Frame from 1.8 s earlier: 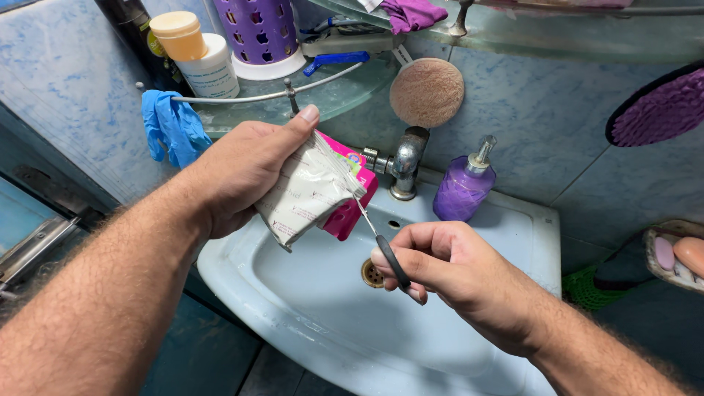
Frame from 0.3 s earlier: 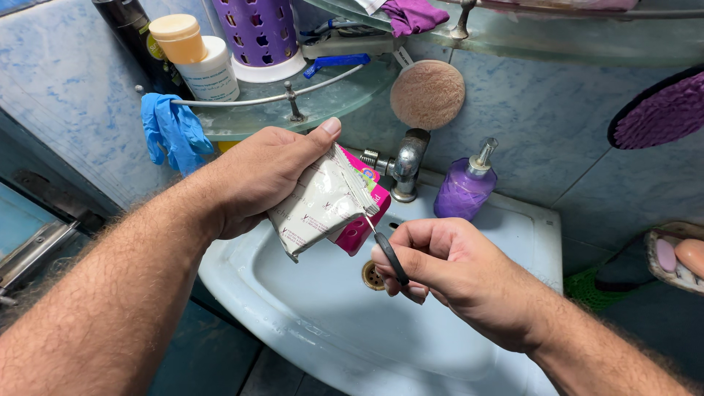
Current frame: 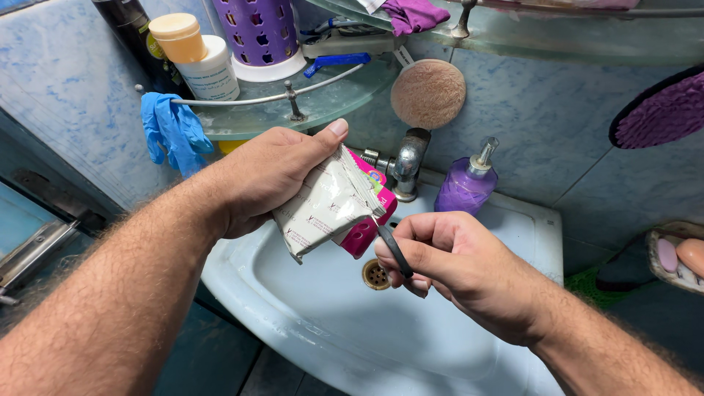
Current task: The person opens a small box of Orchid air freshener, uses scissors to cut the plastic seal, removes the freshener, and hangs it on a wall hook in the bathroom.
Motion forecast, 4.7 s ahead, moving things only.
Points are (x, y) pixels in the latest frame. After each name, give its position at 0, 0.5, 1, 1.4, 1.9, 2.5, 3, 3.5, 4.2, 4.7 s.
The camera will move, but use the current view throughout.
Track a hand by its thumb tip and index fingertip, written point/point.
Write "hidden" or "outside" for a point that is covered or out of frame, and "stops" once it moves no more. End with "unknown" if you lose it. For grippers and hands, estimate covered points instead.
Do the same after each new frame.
black-handled scissors: (384, 232) (380, 228) (380, 229) (381, 227) (376, 214) (378, 198) (377, 190) (374, 190) (454, 159) (395, 149)
white air freshener sachet: (327, 205) (327, 206) (327, 206) (329, 205) (326, 198) (330, 193) (333, 189) (331, 196) (332, 199) (339, 211)
pink Orchid air freshener box: (366, 212) (367, 212) (366, 212) (368, 210) (369, 197) (376, 182) (370, 161) (370, 164) (367, 189) (375, 204)
thin white wrapper strip: hidden hidden hidden hidden (368, 171) (372, 173) (380, 171) (381, 179) (374, 173) (379, 187)
left hand: (347, 124)/(351, 184) (345, 125)/(351, 187) (343, 126)/(351, 188) (339, 122)/(348, 184) (335, 118)/(353, 172) (338, 116)/(354, 171) (337, 114)/(354, 165) (338, 118)/(354, 177) (332, 119)/(356, 170) (349, 134)/(367, 187)
right hand: (387, 247)/(383, 267) (385, 243)/(382, 267) (387, 242)/(382, 269) (388, 242)/(386, 267) (386, 222)/(378, 254) (387, 212)/(375, 247) (391, 198)/(376, 233) (388, 195)/(373, 233) (449, 166)/(429, 174) (401, 170)/(381, 177)

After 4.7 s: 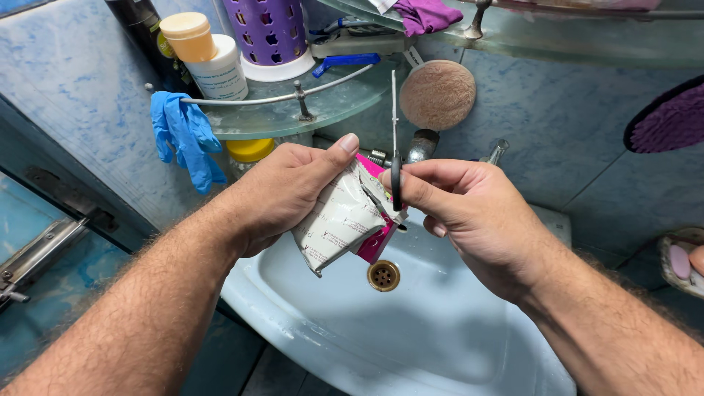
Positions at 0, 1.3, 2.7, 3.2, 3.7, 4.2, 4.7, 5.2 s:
black-handled scissors: (396, 157) (376, 174) (427, 222) (508, 249) (518, 261) (520, 260) (524, 259) hidden
white air freshener sachet: (341, 218) (340, 222) (323, 221) (339, 232) (360, 250) (371, 250) (371, 234) (379, 231)
pink Orchid air freshener box: (376, 211) (372, 214) (355, 199) (367, 205) (386, 221) (396, 219) (377, 190) (363, 188)
thin white wrapper strip: (381, 195) (382, 215) (401, 315) stops
left hand: (350, 142)/(369, 195) (348, 151)/(365, 201) (326, 147)/(349, 187) (344, 158)/(365, 198) (367, 176)/(386, 217) (371, 179)/(393, 218) (357, 165)/(385, 196) (350, 179)/(359, 159)
right hand: (402, 178)/(382, 184) (388, 192)/(374, 205) (430, 241)/(433, 248) (511, 266)/(520, 267) (517, 280)/(537, 281) (469, 246)/(481, 257) (375, 234)/(390, 207) (387, 232)/(392, 226)

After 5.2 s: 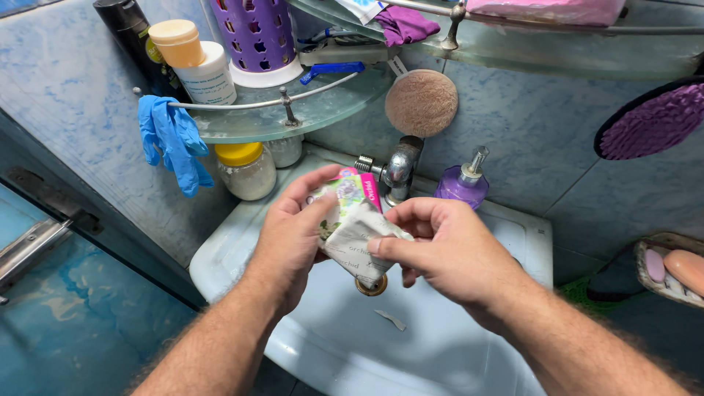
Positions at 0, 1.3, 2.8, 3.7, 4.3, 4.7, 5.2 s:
white air freshener sachet: (363, 243) (399, 156) (397, 165) (405, 178) (401, 204) (387, 192) (375, 194)
pink Orchid air freshener box: (347, 200) (361, 192) (363, 201) (366, 196) (378, 218) (371, 207) (366, 201)
left hand: (333, 192)/(342, 172) (396, 176)/(350, 179) (356, 185)/(345, 174) (361, 177)/(335, 153) (374, 196)/(349, 167) (361, 183)/(353, 173) (332, 176)/(351, 169)
right hand: (370, 244)/(375, 238) (403, 169)/(404, 161) (396, 179)/(405, 150) (412, 192)/(422, 167) (400, 217)/(389, 183) (384, 203)/(400, 178) (398, 218)/(388, 201)

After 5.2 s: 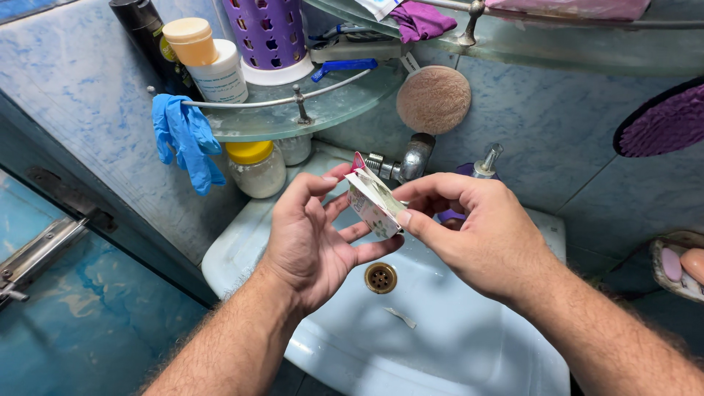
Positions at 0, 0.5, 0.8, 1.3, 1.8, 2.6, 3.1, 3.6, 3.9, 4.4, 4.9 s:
pink Orchid air freshener box: (372, 201) (364, 189) (360, 194) (358, 202) (363, 208) (376, 196) (376, 191) (365, 188) (368, 193) (381, 194) (383, 198)
left hand: (337, 176)/(357, 169) (352, 170)/(343, 156) (354, 179)/(334, 156) (346, 182)/(340, 153) (348, 197)/(342, 151) (358, 176)/(352, 131) (351, 179)/(335, 135) (354, 165)/(337, 134) (356, 180)/(339, 136) (369, 150)/(366, 158) (379, 156)/(372, 165)
right hand: (404, 218)/(394, 201) (381, 207)/(387, 184) (378, 205)/(379, 194) (380, 220)/(375, 205) (385, 227)/(377, 207) (386, 213)/(383, 193) (390, 209)/(386, 188) (389, 213)/(388, 192) (391, 205)/(390, 193) (402, 191)/(400, 183) (399, 210)/(397, 182)

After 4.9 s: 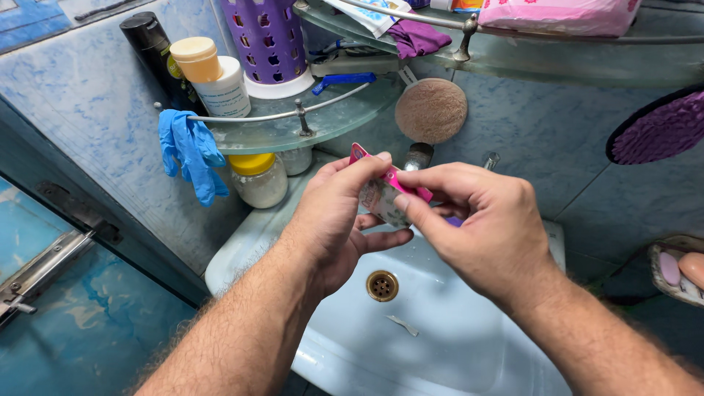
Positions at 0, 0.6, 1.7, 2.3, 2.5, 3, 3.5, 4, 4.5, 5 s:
pink Orchid air freshener box: (388, 192) (394, 176) (324, 230) outside outside hidden hidden hidden hidden hidden
left hand: (384, 151)/(377, 161) (377, 182)/(361, 155) (293, 246)/(288, 207) outside unknown
right hand: (403, 204)/(401, 177) (432, 173)/(426, 161) (366, 226)/(352, 214) outside/(100, 393) outside unknown

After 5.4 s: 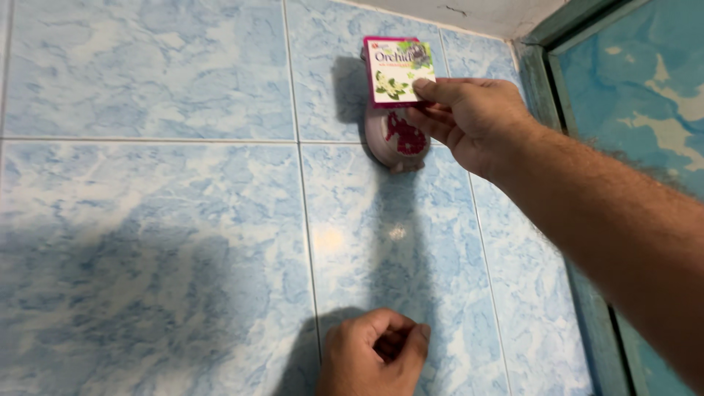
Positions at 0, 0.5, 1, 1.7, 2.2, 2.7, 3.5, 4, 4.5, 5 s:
pink Orchid air freshener box: (399, 72) (401, 87) (399, 96) (414, 122) (411, 117) (412, 117) (404, 102) (395, 76) (408, 68) (415, 69)
left hand: (422, 331)/(416, 338) (421, 317)/(415, 333) (400, 134)/(392, 148) (392, 134)/(380, 123) (395, 134)/(377, 114) (394, 132)/(378, 116) (385, 122)/(375, 110) (378, 82)/(375, 87) (396, 71)/(375, 67) (409, 85)/(383, 57)
right hand: (422, 83)/(421, 90) (420, 94)/(424, 101) (423, 100)/(416, 97) (422, 81)/(413, 92) (417, 73)/(412, 80) (419, 70)/(407, 77) (436, 40)/(428, 76) (435, 82)/(432, 87) (430, 51)/(428, 37) (439, 50)/(444, 48)

